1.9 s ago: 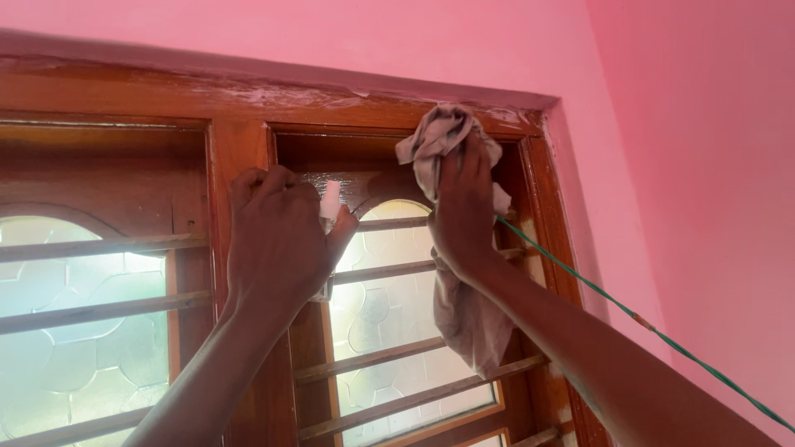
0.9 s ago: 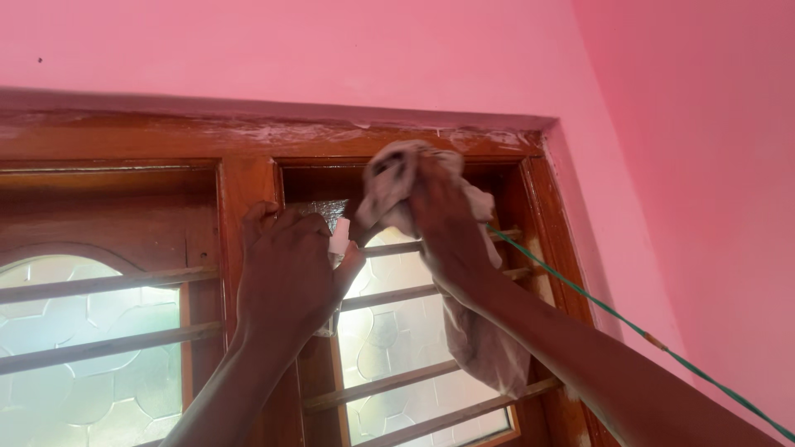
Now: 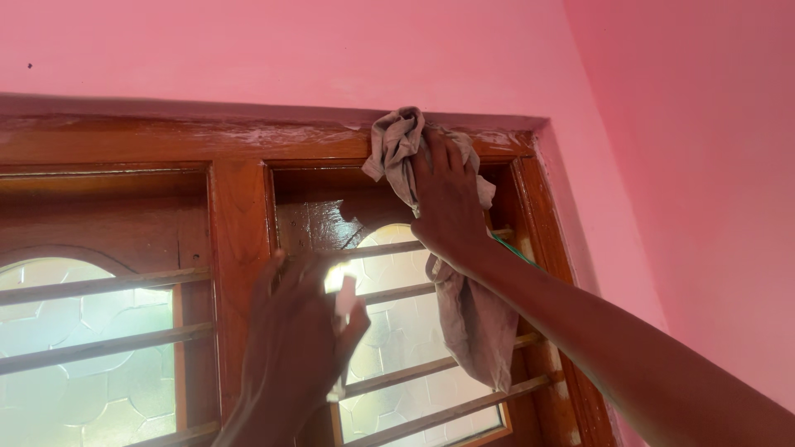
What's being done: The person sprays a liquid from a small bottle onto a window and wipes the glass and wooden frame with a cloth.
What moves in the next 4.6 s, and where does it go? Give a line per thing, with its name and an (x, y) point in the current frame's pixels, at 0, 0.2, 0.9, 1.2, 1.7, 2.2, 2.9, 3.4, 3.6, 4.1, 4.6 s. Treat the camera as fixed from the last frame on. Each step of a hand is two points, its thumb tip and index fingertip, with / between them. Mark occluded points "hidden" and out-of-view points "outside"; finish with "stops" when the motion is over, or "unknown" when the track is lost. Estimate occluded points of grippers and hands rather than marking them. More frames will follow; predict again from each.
grey-beige cleaning cloth: (447, 230) (448, 230) (425, 300) (429, 313) (438, 320) (446, 316) (433, 309) (501, 209) (510, 228) (540, 268) (534, 239)
small clear spray bottle: (340, 337) (338, 349) (339, 325) (344, 303) (346, 300) (341, 293) (340, 299) (354, 306) (356, 307) (354, 312) (346, 319)
left hand: (358, 299)/(337, 330) (352, 316)/(336, 334) (357, 296)/(336, 304) (362, 277)/(333, 286) (365, 277)/(332, 285) (355, 267)/(345, 271) (352, 266)/(342, 259) (368, 280)/(346, 286) (371, 283)/(341, 292) (368, 285)/(334, 297) (363, 295)/(324, 314)
right hand: (430, 212)/(418, 141) (431, 212)/(420, 142) (397, 276)/(364, 242) (391, 263)/(365, 239) (402, 263)/(374, 227) (408, 257)/(393, 234) (394, 265)/(380, 234) (469, 256)/(454, 248) (494, 258)/(480, 247) (510, 250)/(490, 222) (516, 213)/(507, 192)

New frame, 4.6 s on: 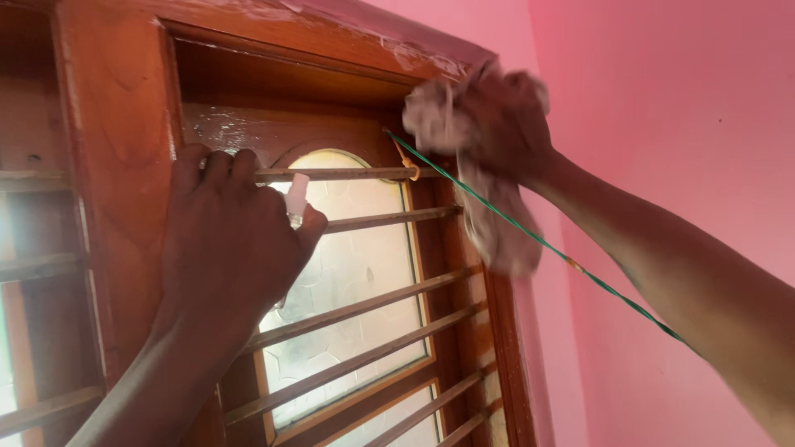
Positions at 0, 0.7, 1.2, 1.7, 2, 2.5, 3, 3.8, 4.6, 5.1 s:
grey-beige cleaning cloth: (482, 168) (428, 105) (332, 147) (452, 236) (446, 270) (481, 214) (468, 261) (440, 259) (263, 385) (216, 374)
small clear spray bottle: (288, 238) (285, 242) (288, 243) (292, 244) (302, 246) (298, 249) (292, 237) (270, 249) (177, 215) (159, 198)
left hand: (313, 209)/(256, 233) (310, 211)/(245, 230) (317, 211)/(265, 222) (320, 217)/(261, 235) (327, 217)/(271, 229) (325, 211)/(272, 233) (310, 210)/(256, 229) (304, 220)/(263, 211) (159, 142)/(195, 165) (95, 131)/(87, 134)
right hand: (467, 140)/(461, 114) (443, 74)/(460, 48) (366, 162)/(358, 140) (426, 213)/(433, 175) (432, 259)/(427, 221) (443, 185)/(472, 135) (443, 231)/(474, 179) (391, 238)/(395, 210) (191, 286)/(190, 230) (166, 245)/(168, 179)

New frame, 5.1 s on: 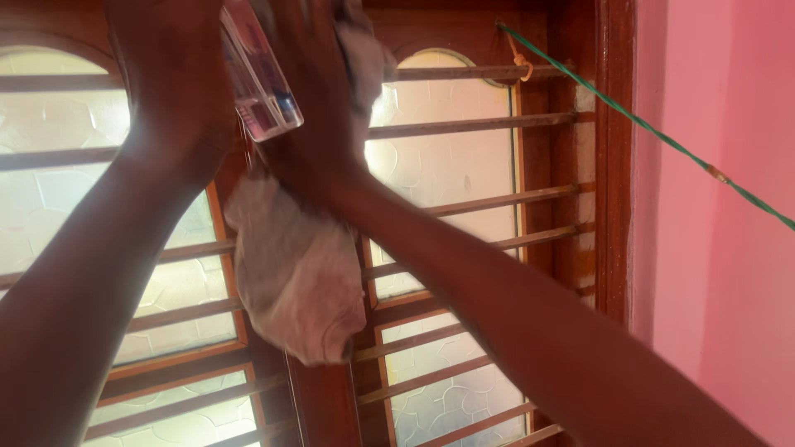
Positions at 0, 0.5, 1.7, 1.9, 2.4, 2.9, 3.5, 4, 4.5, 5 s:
grey-beige cleaning cloth: (304, 217) (349, 241) (461, 256) (526, 240) (528, 237) (543, 234) (558, 156) (590, 163) (574, 225) (551, 247)
small clear spray bottle: (255, 62) hidden (366, 140) (366, 136) (371, 132) (369, 138) (377, 137) (367, 139) (372, 136) (389, 228)
right hand: (268, 109)/(260, 45) (341, 207)/(328, 149) (431, 198)/(418, 182) (494, 181)/(492, 170) (506, 216)/(497, 177) (537, 206)/(531, 176) (567, 125)/(562, 93) (578, 134)/(599, 77) (580, 203)/(583, 167) (546, 213)/(536, 182)

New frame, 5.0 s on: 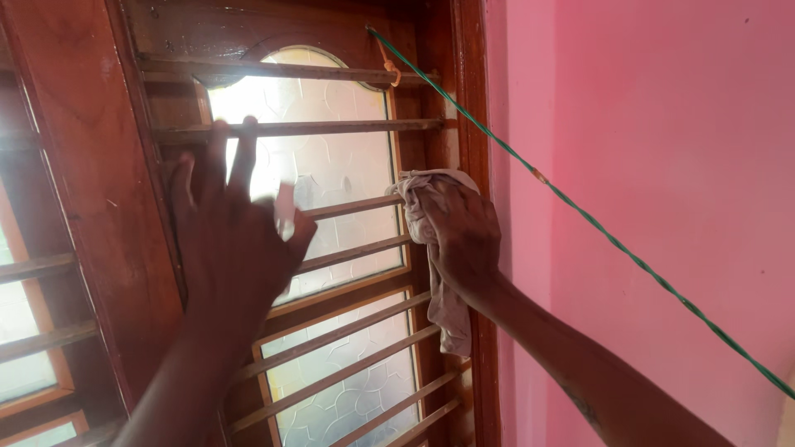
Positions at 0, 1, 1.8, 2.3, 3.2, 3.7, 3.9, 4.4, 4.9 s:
grey-beige cleaning cloth: (441, 248) (285, 379) (342, 328) (336, 330) (282, 382) (405, 351) (421, 340) (416, 248) (418, 313)
small clear spray bottle: (283, 240) (224, 315) (222, 302) (218, 310) (230, 305) (226, 321) (227, 327) (232, 321) (240, 318)
left hand: (302, 206)/(266, 218) (257, 275)/(207, 266) (259, 273)/(204, 270) (263, 278)/(206, 275) (253, 279)/(217, 270) (255, 289)/(214, 279) (253, 294)/(215, 282) (248, 287)/(211, 292) (259, 283)/(215, 288)
right hand: (435, 218)/(424, 190) (276, 328)/(257, 296) (307, 306)/(293, 275) (324, 299)/(299, 266) (267, 392)/(230, 346) (386, 320)/(367, 308) (404, 316)/(400, 297) (426, 246)/(422, 223) (420, 312)/(413, 289)

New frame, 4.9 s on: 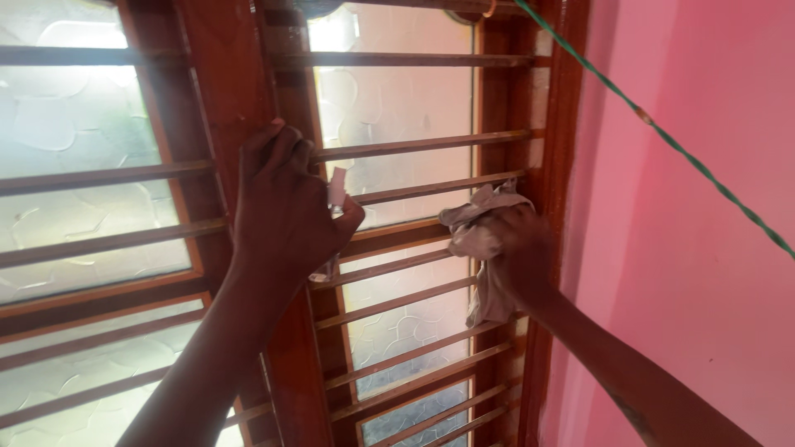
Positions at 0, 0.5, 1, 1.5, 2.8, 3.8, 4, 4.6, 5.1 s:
grey-beige cleaning cloth: (487, 248) (411, 293) (336, 271) (291, 349) (433, 270) (460, 234) (438, 242) (464, 229) (469, 242)
small clear spray bottle: (332, 223) (332, 225) (251, 245) (219, 225) (333, 215) (341, 216) stops
left hand: (349, 195)/(312, 196) (350, 197)/(308, 198) (268, 215)/(258, 156) (230, 180)/(235, 169) (347, 194)/(324, 201) (352, 191)/(316, 207) (352, 193)/(313, 207) stops
right hand: (490, 247)/(485, 225) (387, 275)/(386, 247) (332, 239)/(334, 212) (268, 332)/(266, 291) (431, 246)/(415, 218) (449, 239)/(453, 184) (419, 235)/(417, 184) (439, 230)/(448, 187) (458, 238)/(476, 199)

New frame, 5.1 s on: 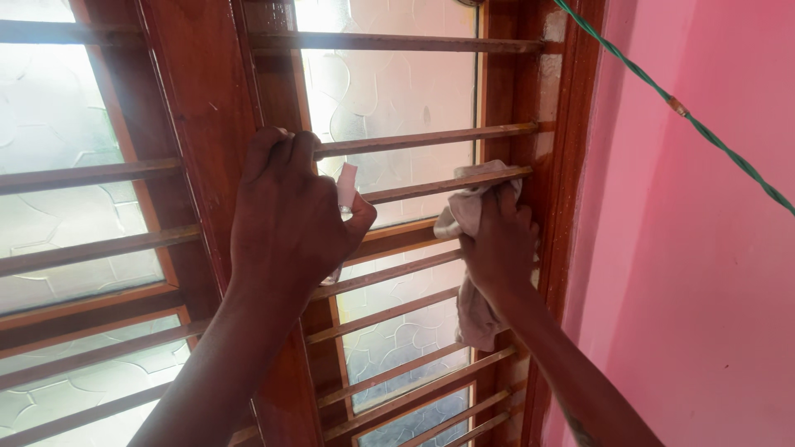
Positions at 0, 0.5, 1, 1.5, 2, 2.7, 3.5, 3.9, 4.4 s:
grey-beige cleaning cloth: (478, 242) (420, 303) (512, 293) (511, 276) (526, 277) (397, 366) (384, 356) (321, 412) (377, 438)
small clear spray bottle: (340, 222) (330, 222) (332, 220) (341, 222) (344, 223) (338, 223) (338, 219) (325, 215) (199, 299)
left hand: (353, 196)/(308, 211) (346, 193)/(297, 204) (348, 190)/(298, 205) (355, 192)/(303, 209) (356, 194)/(300, 212) (354, 198)/(303, 206) (355, 191)/(311, 201) (342, 188)/(321, 205) (197, 256)/(183, 235)
right hand: (465, 238)/(486, 195) (347, 322)/(352, 253) (488, 267)/(470, 228) (511, 239)/(519, 195) (526, 250)/(544, 219) (380, 313)/(368, 295) (367, 341)/(344, 326) (310, 372)/(303, 324) (348, 415)/(336, 374)

